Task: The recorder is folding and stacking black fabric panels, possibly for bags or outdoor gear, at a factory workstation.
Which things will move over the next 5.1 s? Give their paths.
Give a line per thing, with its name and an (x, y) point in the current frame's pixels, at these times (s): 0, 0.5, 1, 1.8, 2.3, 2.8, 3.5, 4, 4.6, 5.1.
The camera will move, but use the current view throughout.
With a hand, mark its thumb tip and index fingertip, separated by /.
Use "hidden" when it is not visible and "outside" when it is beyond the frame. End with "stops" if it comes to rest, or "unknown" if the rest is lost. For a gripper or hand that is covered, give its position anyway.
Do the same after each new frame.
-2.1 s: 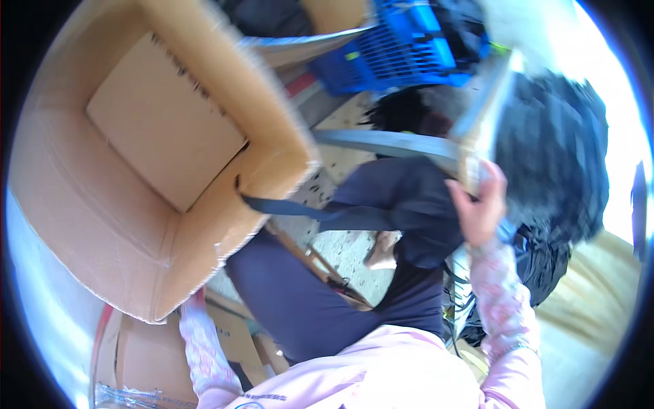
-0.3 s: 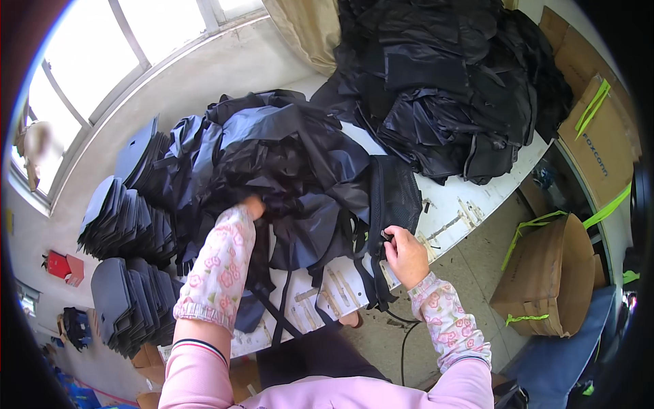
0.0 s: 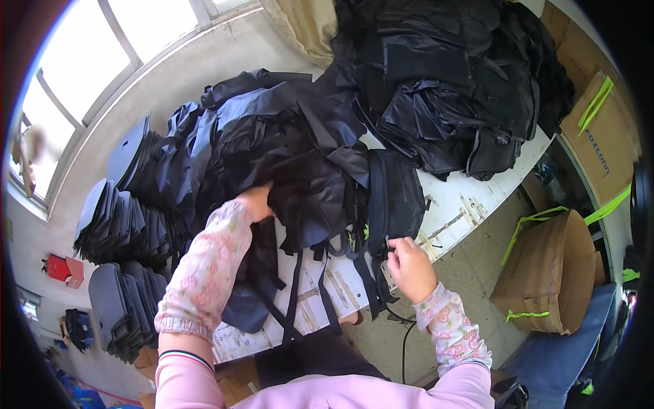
heap of black fabric pieces: (271, 164) (206, 405) stops
small black and neon green fabric piece: (357, 236) (357, 236) (328, 278) (274, 392) (268, 366) (266, 350) stops
black pouch with straps: (394, 196) (390, 203) (382, 206) stops
left hand: (272, 208)/(272, 182) (342, 269)/(347, 253) (315, 282)/(322, 271) (244, 403)/(236, 379) outside outside outside outside outside outside
right hand: (391, 256)/(393, 245) (377, 278)/(378, 269) (347, 295)/(340, 276) (308, 374)/(296, 373) (354, 378)/(350, 375) (350, 353)/(345, 354) (306, 318)/(301, 316) (306, 316)/(302, 314) (311, 319)/(308, 318) (312, 324)/(308, 323)

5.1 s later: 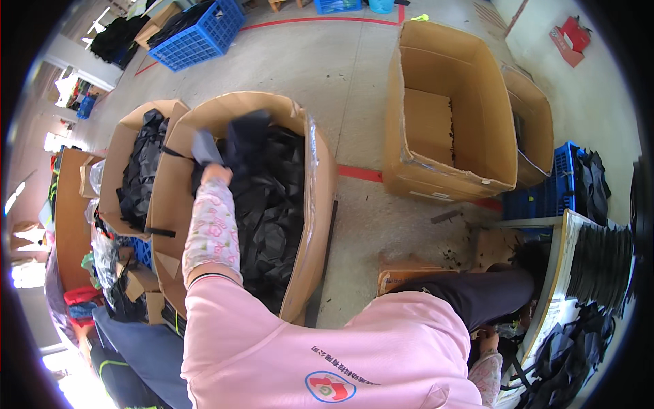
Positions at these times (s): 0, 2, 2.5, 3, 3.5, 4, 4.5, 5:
heap of black fabric pieces: (567, 358) (567, 358) (567, 358) (567, 358) (567, 358) (567, 358) (581, 376) (573, 355)
bundle of black fabric panels: (266, 215) (149, 164) (110, 31) (599, 318) (565, 336) (551, 346) (560, 344) (554, 343)
left hand: (229, 167)/(218, 169) (150, 180)/(147, 169) (197, 107)/(202, 87) unknown
right hand: (481, 332)/(482, 326) (494, 321)/(496, 316) (489, 318)/(493, 312) (524, 377)/(533, 369) outside (548, 360)/(554, 369) (558, 361)/(558, 374) (505, 402)/(520, 399)

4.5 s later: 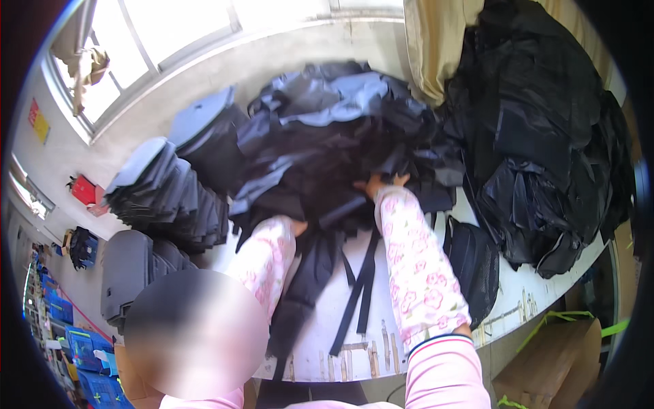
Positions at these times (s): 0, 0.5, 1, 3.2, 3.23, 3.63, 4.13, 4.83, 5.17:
heap of black fabric pieces: (342, 128) (331, 164) (331, 164) (331, 164) (331, 164) (331, 164) (331, 164) (331, 164) (349, 143)
bundle of black fabric panels: (327, 194) (326, 212) (326, 212) hidden hidden hidden hidden hidden hidden
long black fabric panel: hidden hidden hidden (304, 343) (315, 338) (331, 317) (334, 333) (328, 337) (332, 340)
left hand: (302, 227)/(299, 220) (291, 303)/(289, 270) (287, 356)/(277, 343) (267, 364)/(277, 340) (253, 357)/(262, 333) (269, 312)/(262, 294) (293, 368)/(298, 341) (280, 352)/(272, 324) (292, 363)/(286, 337)
right hand: (346, 186)/(372, 158) (406, 318)/(399, 288) (445, 302)/(439, 289) unknown

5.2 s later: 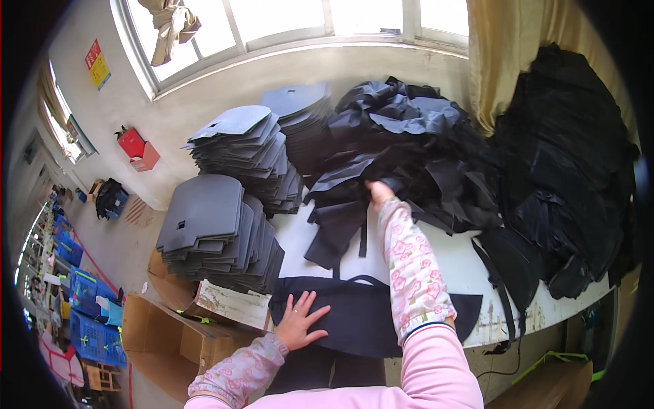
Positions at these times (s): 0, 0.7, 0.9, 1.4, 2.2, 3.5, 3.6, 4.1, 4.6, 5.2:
heap of black fabric pieces: (409, 153) (381, 166) stops
long black fabric panel: (368, 315) (349, 310) stops
stack of gray foam panels: (217, 233) (217, 233) (217, 233) (217, 233) (208, 240) (179, 293) (168, 283) (208, 241) (183, 258) (189, 260)
tall stack of gray foam panels: (245, 153) (245, 153) (245, 153) (245, 153) (245, 153) (245, 153) (245, 153) (245, 153) (245, 153) (226, 166)
left hand: (324, 334)/(325, 309) (287, 352)/(287, 345) (260, 383)/(263, 388) (269, 401)/outside (201, 233)/(189, 207) (170, 353)/(149, 323) (154, 348)/(144, 326) (203, 277)/(212, 264) (124, 304)/(120, 300) (204, 134)/(201, 117)
right hand: (360, 181)/(362, 179) (422, 359)/(412, 363) (403, 387)/(396, 394) (376, 381)/(377, 381) (292, 240)/(291, 243) (203, 272)/(206, 240) (192, 270)/(185, 222) (205, 266)/(167, 247) (177, 296)/(156, 278) (288, 184)/(285, 181)

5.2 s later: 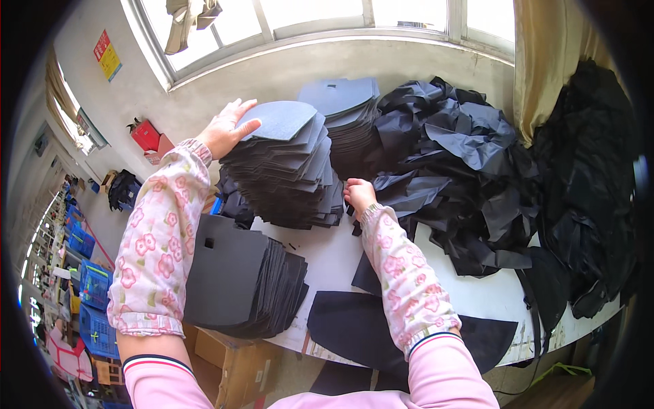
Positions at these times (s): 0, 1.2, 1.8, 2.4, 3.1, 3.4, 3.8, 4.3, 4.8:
tall stack of gray foam panels: (283, 164) (293, 176) (373, 81) (514, 57) (295, 165) (308, 172) (310, 170) (301, 164) (307, 167)
left hand: (257, 125)/(252, 104) (263, 172)/(244, 139) (325, 129)/outside (295, 205)/(328, 159) (315, 217)/(325, 199) (325, 236)/(338, 223) (325, 238)/(348, 234) (319, 226)/(335, 218) (358, 265)/(364, 262)
right hand: (349, 185)/(346, 180) (349, 182)/(336, 184) (473, 122)/(452, 110) unknown

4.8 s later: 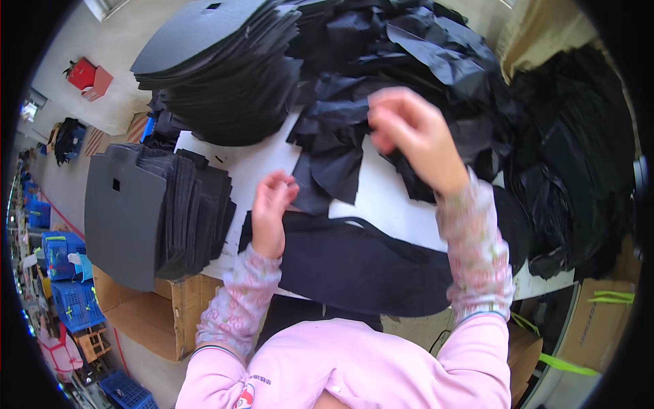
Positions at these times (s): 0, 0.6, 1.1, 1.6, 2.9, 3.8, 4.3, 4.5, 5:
large empty cardboard box: (153, 315) (153, 315) (147, 299) (179, 310) (187, 367) stops
stack of gray foam panels: (155, 215) (155, 215) (155, 215) (155, 215) (155, 215) (157, 209) (148, 207) (156, 206) (161, 170)
left hand: (281, 184)/(289, 181) (287, 299)/(284, 285) (194, 313)/(186, 308) (257, 326)/(256, 324) (181, 306)/(176, 300) (133, 279)/(121, 227) (84, 285)/(82, 267) (148, 255)/(166, 236) (156, 227)/(173, 220)
right hand: (379, 119)/(373, 108) (395, 277)/(406, 247) (409, 270)/(417, 242) unknown

